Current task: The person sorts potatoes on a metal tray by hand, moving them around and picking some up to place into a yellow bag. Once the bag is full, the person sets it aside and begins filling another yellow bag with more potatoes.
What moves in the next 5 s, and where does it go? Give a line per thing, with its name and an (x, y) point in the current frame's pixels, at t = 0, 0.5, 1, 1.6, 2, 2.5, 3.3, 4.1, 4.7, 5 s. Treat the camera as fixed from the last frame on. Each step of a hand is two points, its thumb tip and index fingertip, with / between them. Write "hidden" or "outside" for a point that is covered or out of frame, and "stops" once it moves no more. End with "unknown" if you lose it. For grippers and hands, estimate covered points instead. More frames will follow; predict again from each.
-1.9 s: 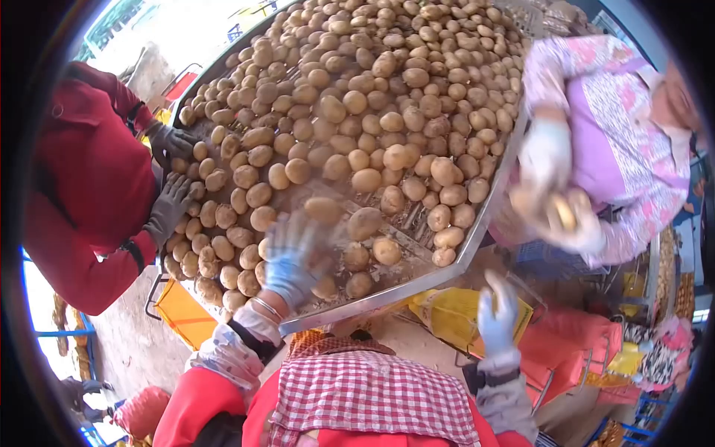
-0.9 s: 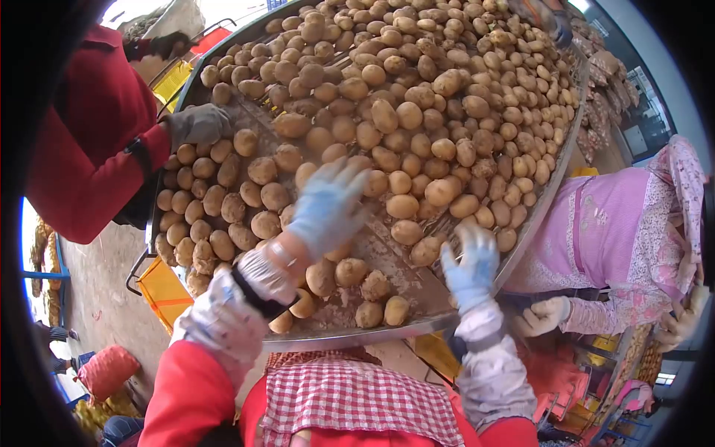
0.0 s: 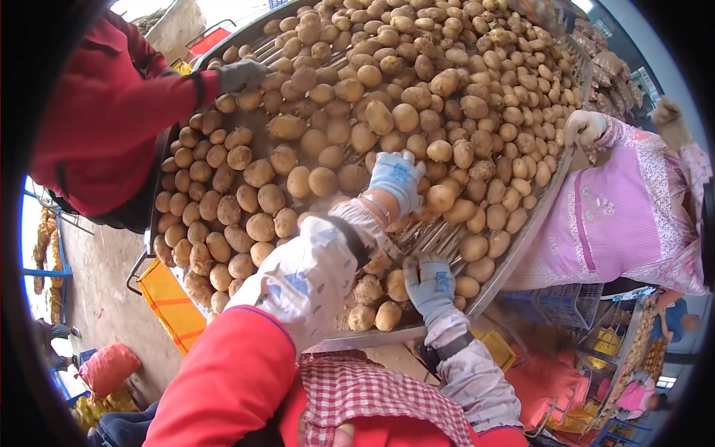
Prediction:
handful of potatoes: hidden hidden hidden (332, 157) (340, 158) (360, 316) (533, 429) hidden hidden hidden
left hand: (417, 195)/(419, 167) (413, 202)/(411, 184) (298, 252)/(286, 226) (250, 242)/(234, 226) (213, 223)/(211, 216) (363, 338)/(367, 298) (497, 433)/(512, 419) (435, 373)/(430, 361) (470, 231)/(468, 192) (415, 267)/(397, 246)
right hand: (408, 259)/(416, 254) (413, 255)/(421, 255) (420, 184)/(419, 183) (323, 164)/(334, 144) (337, 148)/(341, 144) (394, 297)/(367, 277) (541, 441)/(541, 428) (469, 406)/(482, 398) (476, 398)/(477, 394) (474, 396)/(478, 391)

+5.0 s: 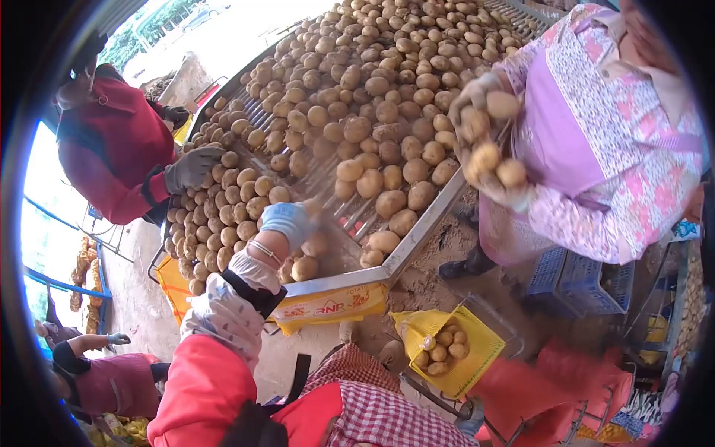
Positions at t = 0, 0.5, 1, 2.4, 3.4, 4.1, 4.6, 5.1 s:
yellow mesh bag of potatoes: (449, 349) (449, 349) (449, 349) (442, 366) (446, 338) (444, 355) (434, 355) (323, 389)
potato: (312, 209) (431, 346) (433, 341) hidden hidden hidden hidden hidden
left hand: (320, 221)/(310, 208) (438, 350)/(421, 333) (434, 347)/(419, 339) (424, 346)/(414, 341) (418, 333)/(407, 335) (412, 335)/(409, 336) (403, 348)/(402, 355) (296, 415)/(304, 418)
right hand: (467, 402)/(472, 396) (468, 401)/(472, 399) (468, 402)/(473, 400) (469, 399)/(464, 404) (511, 325)/(514, 328) (540, 348)/(549, 344) (364, 321)/(365, 318) (330, 357)/(335, 360)

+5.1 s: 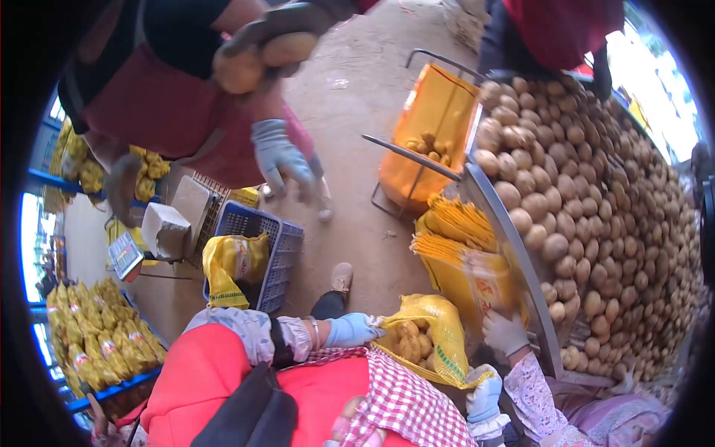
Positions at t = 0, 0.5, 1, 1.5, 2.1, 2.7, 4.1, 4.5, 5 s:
yellow mesh bag of potatoes: (422, 341) (255, 224) (173, 175) (152, 170) (152, 170) hidden hidden hidden hidden
handful of large potatoes: hidden hidden hidden hidden hidden (596, 263) (589, 249) (589, 247) (599, 232)
left hand: (386, 334)/(378, 335) (185, 205)/(200, 199) (106, 175)/(118, 161) (360, 192)/(382, 144) (524, 260)/(541, 233) (569, 202)/(573, 181) (590, 139)/(596, 133) (579, 152)/(595, 153) (611, 201)/(595, 212)
right hand: (478, 347)/(476, 354) (323, 257)/(321, 265) (176, 148)/(173, 145) (504, 325)/(512, 315) (554, 301)/(579, 299) (588, 264)/(592, 257) (607, 251)/(589, 241) (606, 247)/(590, 241) (614, 226)/(595, 220)

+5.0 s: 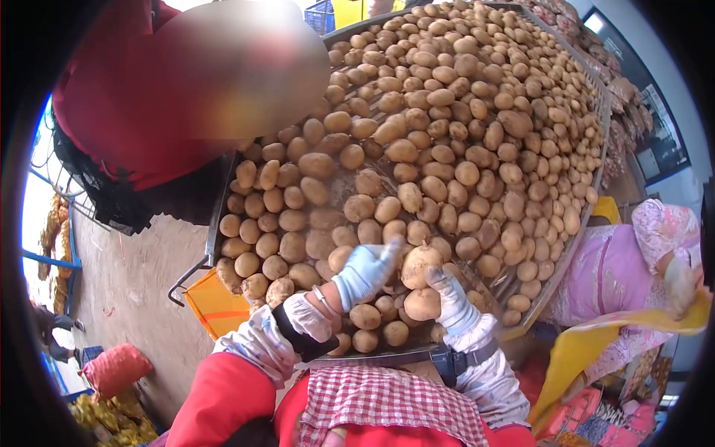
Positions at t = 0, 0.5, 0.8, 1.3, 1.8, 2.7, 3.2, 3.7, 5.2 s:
handful of large potatoes: (422, 285) (422, 302) (447, 310) (459, 288) (455, 291) (468, 292) (465, 286) (472, 279) (462, 281)
left hand: (401, 238)/(399, 256) (429, 265)/(438, 272) (398, 307)/(401, 278) (384, 262)/(371, 249) (425, 198)/(420, 191) (362, 98)/(389, 118) (461, 295)/(473, 240) (470, 244)/(482, 207) (432, 260)/(441, 230)
right hand: (429, 265)/(408, 261) (405, 315)/(431, 285) (441, 307)/(450, 284) (446, 300)/(468, 271) (439, 300)/(466, 273) (453, 293)/(478, 279) (500, 277)/(459, 261) (497, 277)/(469, 263) (501, 267)/(463, 260)

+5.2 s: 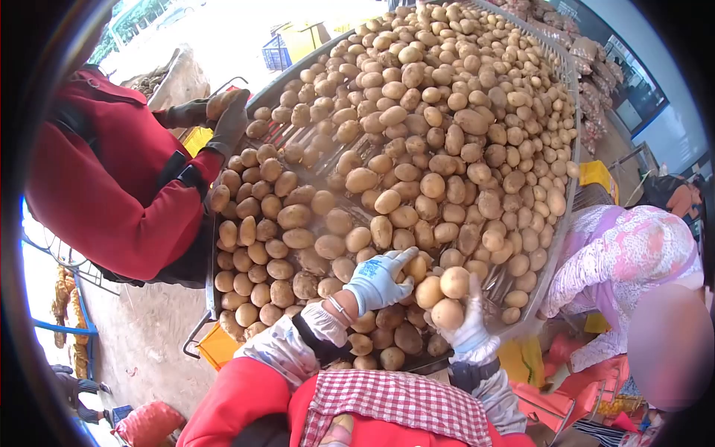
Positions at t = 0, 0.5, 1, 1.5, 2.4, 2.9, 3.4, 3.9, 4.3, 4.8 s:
handful of large potatoes: (444, 295) (466, 335) (516, 387) (533, 398) (544, 389) (548, 376) (546, 378) hidden hidden hidden
brown potato: hidden hidden hidden hidden hidden hidden hidden hidden (350, 158) (393, 224)
left hand: (410, 281)/(415, 250) (428, 298)/(450, 294) (519, 371)/(517, 356) (537, 384)/(536, 376) (553, 370)/(544, 363) (556, 353)/(548, 350) (543, 371)/(544, 372) (389, 267)/(379, 240) (368, 183)/(360, 160) (374, 208)/(385, 197)
right hand: (480, 273)/(441, 274) (523, 314)/(482, 311) (548, 373)/(519, 367) (563, 393)/(532, 382) (571, 384)/(548, 378) (570, 369)/(553, 366) (557, 368)/(545, 366) (497, 317)/(481, 313) (459, 298)/(442, 301) (447, 271)/(424, 267)

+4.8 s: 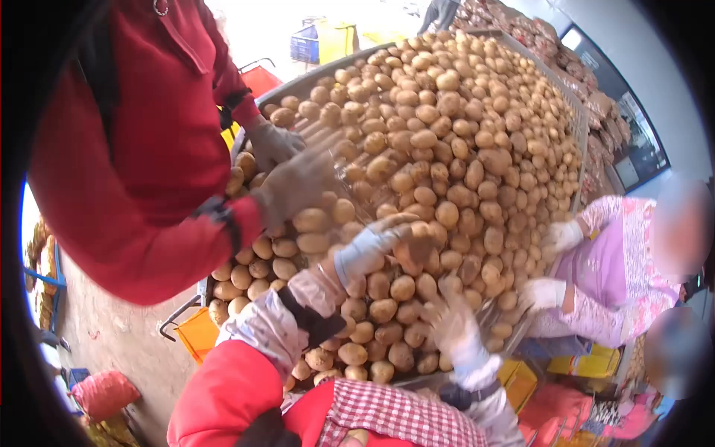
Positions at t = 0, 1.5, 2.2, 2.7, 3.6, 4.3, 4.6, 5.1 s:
brown potato: (416, 246) (599, 366) hidden hidden hidden hidden hidden hidden
cluster of rough potatoes: (229, 307) (229, 307) (229, 307) (275, 322) (290, 346) (285, 346) (285, 346) (278, 336)
left hand: (403, 227)/(410, 218) (391, 350)/(398, 327) (354, 350)/(332, 318) (253, 358)/(238, 347) (255, 353)/(248, 337) (254, 292)/(242, 267) (241, 283)/(229, 257) (233, 262)/(226, 242)
right hand: (459, 297)/(435, 290) (591, 385)/(584, 378) (383, 384)/(391, 352) (394, 352)/(400, 328) (331, 375)/(324, 361) (279, 377)/(269, 351) (289, 349)/(292, 315) (286, 364)/(288, 327)

